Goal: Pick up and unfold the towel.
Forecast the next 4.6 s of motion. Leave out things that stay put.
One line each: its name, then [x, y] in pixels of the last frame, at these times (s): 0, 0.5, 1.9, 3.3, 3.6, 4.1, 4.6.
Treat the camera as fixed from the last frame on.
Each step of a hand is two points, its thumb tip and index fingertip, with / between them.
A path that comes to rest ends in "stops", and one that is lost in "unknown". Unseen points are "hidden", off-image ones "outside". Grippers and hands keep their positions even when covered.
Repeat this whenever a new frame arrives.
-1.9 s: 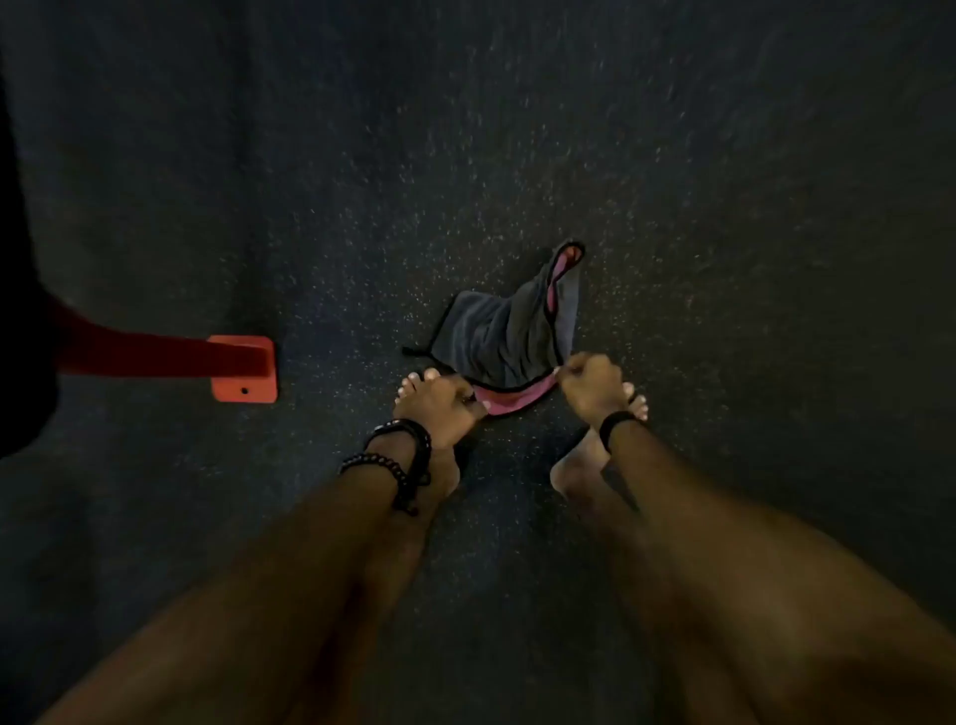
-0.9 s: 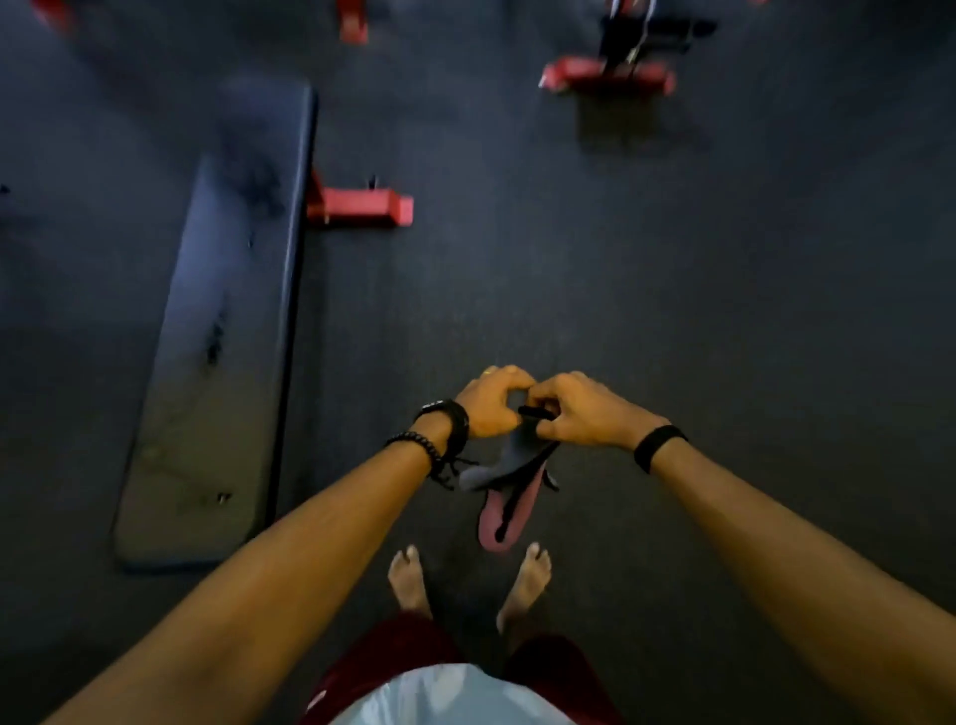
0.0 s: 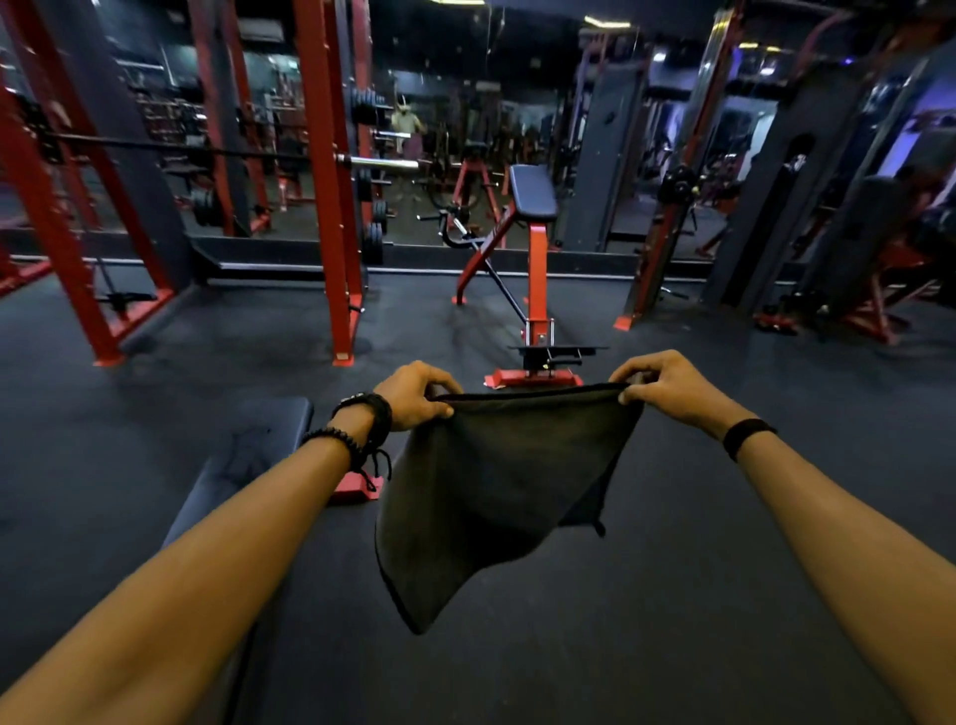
gray and pink towel: [493, 478] [473, 468] [421, 448] [377, 443] [436, 429] [448, 423] [448, 449]
left hand: [445, 412]/[458, 405] [480, 354]/[493, 362] [375, 302]/[392, 310] [345, 299]/[369, 309] [349, 329]/[361, 318] [385, 331]/[390, 311] [381, 319]/[395, 292]
right hand: [623, 397]/[613, 391] [532, 377]/[517, 380] [489, 375]/[489, 386] [444, 392]/[434, 386] [495, 328]/[483, 317] [538, 342]/[528, 331] [535, 345]/[524, 338]

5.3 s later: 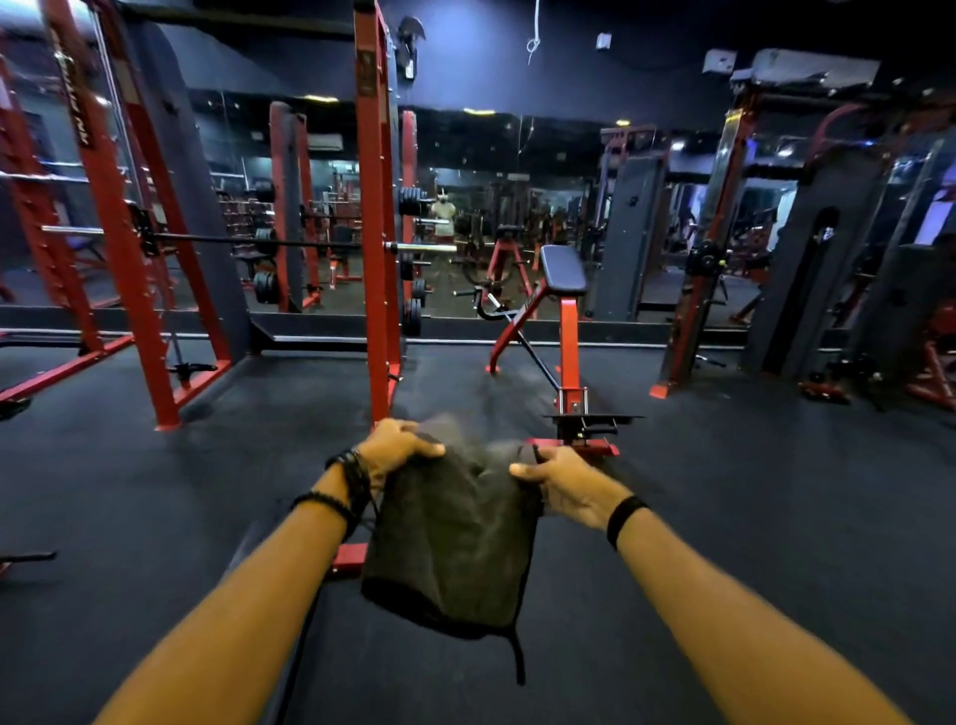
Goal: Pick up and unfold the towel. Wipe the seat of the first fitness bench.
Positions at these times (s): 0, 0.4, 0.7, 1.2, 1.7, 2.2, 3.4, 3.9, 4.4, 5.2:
gray and pink towel: [456, 534] [467, 464] [445, 452] [401, 449] [391, 399] [335, 389] [193, 628] outside outside outside
left hand: [443, 456]/[437, 447] [413, 426]/[410, 406] [387, 403]/[390, 384] [349, 402]/[357, 387] [330, 360]/[337, 346] [273, 358]/[274, 355] [159, 685]/[143, 694] outside outside outside
right hand: [506, 480]/[507, 468] [515, 415]/[519, 400] [508, 387]/[504, 383] [461, 415]/[461, 390] [430, 361]/[429, 348] [364, 351]/[365, 344] [169, 583]/[160, 591] [127, 655]/[113, 675] [144, 720]/outside outside

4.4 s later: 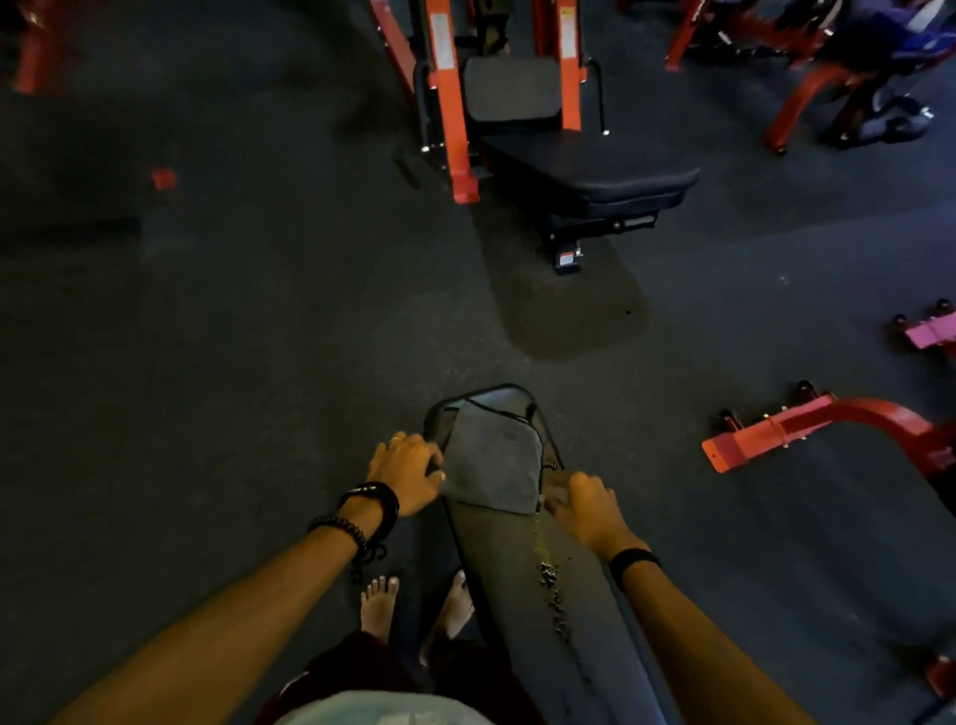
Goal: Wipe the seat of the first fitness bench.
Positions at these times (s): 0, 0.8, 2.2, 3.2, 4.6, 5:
gray and pink towel: [493, 456] [491, 428] [525, 413] [534, 418] [477, 502] [478, 423]
left hand: [442, 470]/[438, 456] [422, 430]/[408, 423] [466, 405]/[449, 398] [468, 406]/[451, 399] [418, 408]/[405, 395] [429, 409]/[419, 394]
right hand: [544, 497]/[547, 491] [448, 429]/[471, 413] [502, 397]/[517, 394] [523, 399]/[537, 395] [446, 554]/[442, 522] [439, 420]/[456, 404]

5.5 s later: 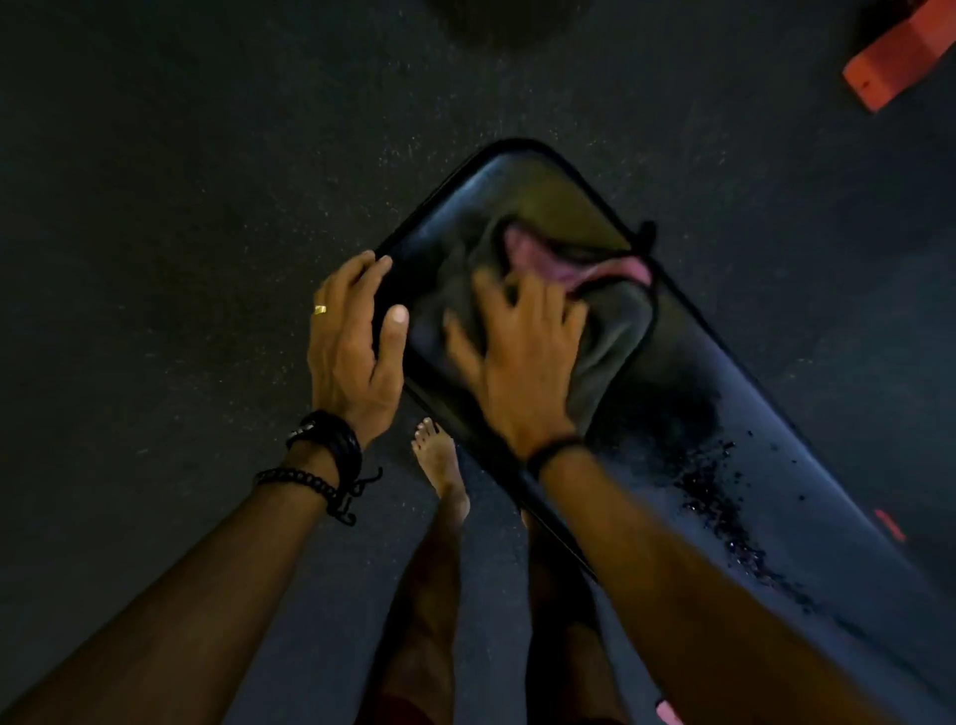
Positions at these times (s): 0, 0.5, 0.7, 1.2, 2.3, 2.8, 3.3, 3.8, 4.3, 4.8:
gray and pink towel: [550, 321] [607, 308] [670, 419] [741, 366] [713, 501] [679, 514] [615, 509] [620, 553] [617, 548] [591, 525]
left hand: [400, 302]/[387, 258] [475, 223]/[471, 168] [534, 225]/[538, 162] [537, 242]/[550, 170] [541, 236]/[540, 165] [547, 237]/[541, 170] [534, 238]/[540, 169] [704, 334]/[722, 300] [698, 351]/[716, 316] [692, 349]/[712, 315]
right hand: [458, 317]/[489, 274] [520, 279]/[552, 253] [604, 401]/[625, 375] [706, 330]/[722, 317] [657, 470]/[682, 449] [648, 463]/[675, 465] [597, 461]/[630, 465] [631, 499]/[651, 511] [633, 531]/[653, 545] [622, 541]/[606, 570]

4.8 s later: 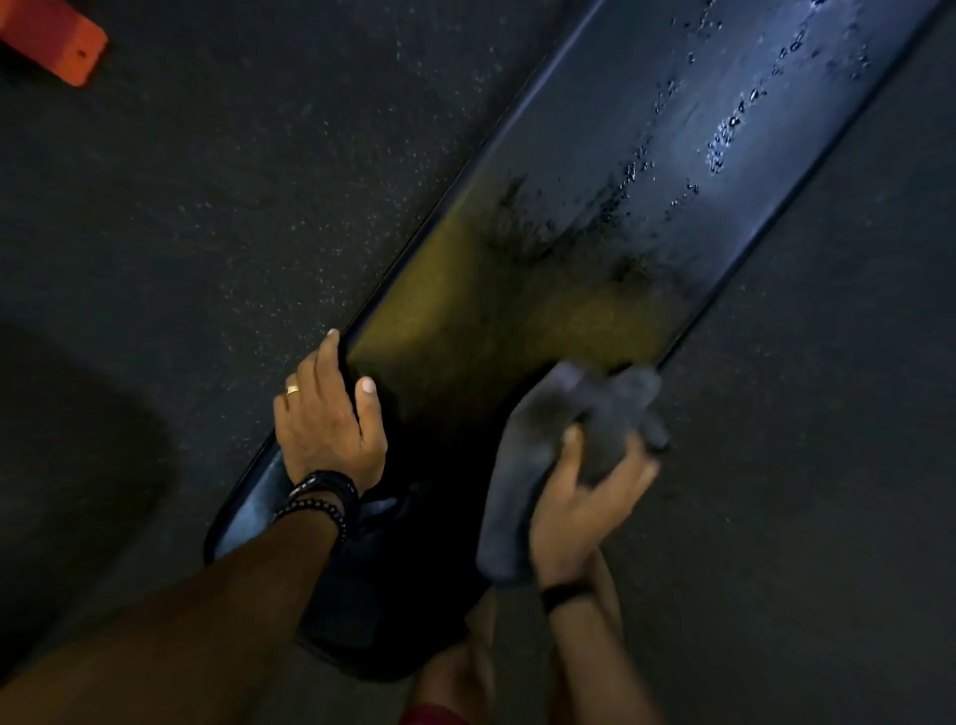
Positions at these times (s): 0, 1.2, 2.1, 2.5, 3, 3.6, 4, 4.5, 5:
gray and pink towel: [565, 456] [571, 143] [523, 113] [522, 207] [629, 220] [807, 86] [769, 180] [790, 159] [753, 136]
left hand: [365, 374]/[331, 335] [367, 375]/[338, 339] [365, 378]/[335, 342] [365, 379]/[336, 342] [436, 301]/[403, 245] [541, 150]/[509, 93] [543, 151]/[508, 99] stops
right hand: [575, 430]/[616, 418] [514, 85]/[565, 74] [440, 100]/[475, 97] [488, 243]/[496, 192] [582, 219]/[619, 170] [801, 70]/[844, 65] [779, 173]/[822, 172] [784, 94]/[867, 104] [720, 99]/[769, 60]

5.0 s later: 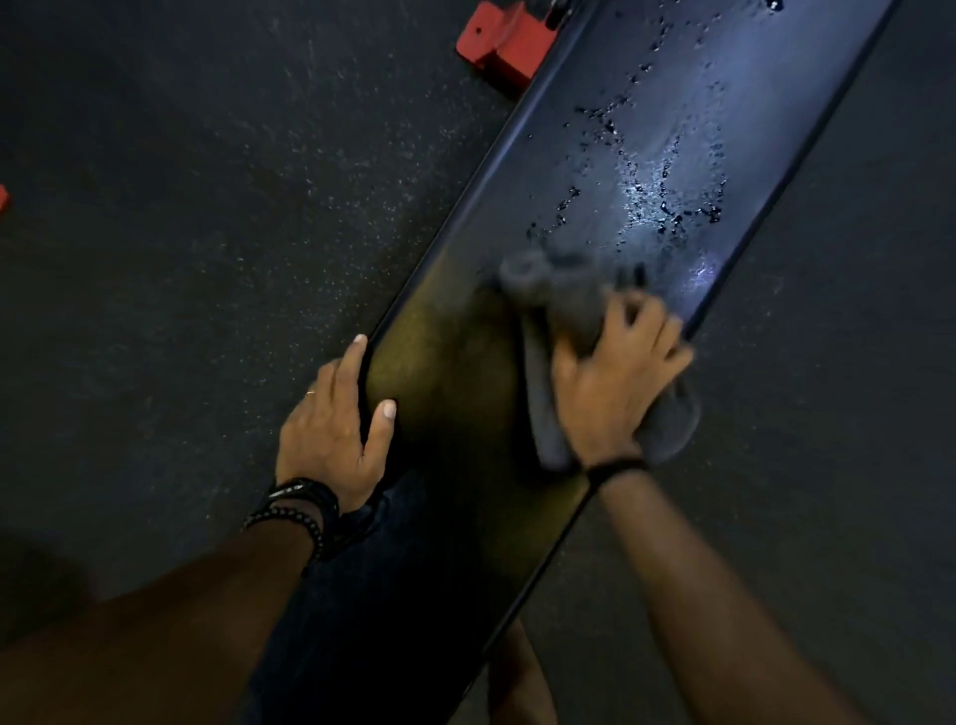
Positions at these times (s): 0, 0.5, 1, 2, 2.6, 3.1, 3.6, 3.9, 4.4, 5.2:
gray and pink towel: [595, 362] [595, 304] [528, 173] [432, 253] [543, 257] [609, 240] [636, 238] [620, 336] [691, 304] [835, 90]
left hand: [393, 395]/[362, 337] [393, 392]/[361, 336] [389, 394]/[356, 345] [385, 394]/[354, 368] [384, 395]/[351, 360] [384, 397]/[349, 358] [439, 328]/[394, 270] [505, 188]/[450, 199] [522, 176]/[456, 189] [524, 171]/[456, 186]
right hand: [562, 328]/[599, 295] [555, 278]/[599, 249] [466, 153]/[518, 128] [391, 303]/[401, 253] [499, 276]/[527, 222] [566, 234]/[599, 201] [594, 240]/[629, 196] [590, 348]/[626, 303] [658, 309]/[717, 306] [824, 84]/[874, 102]

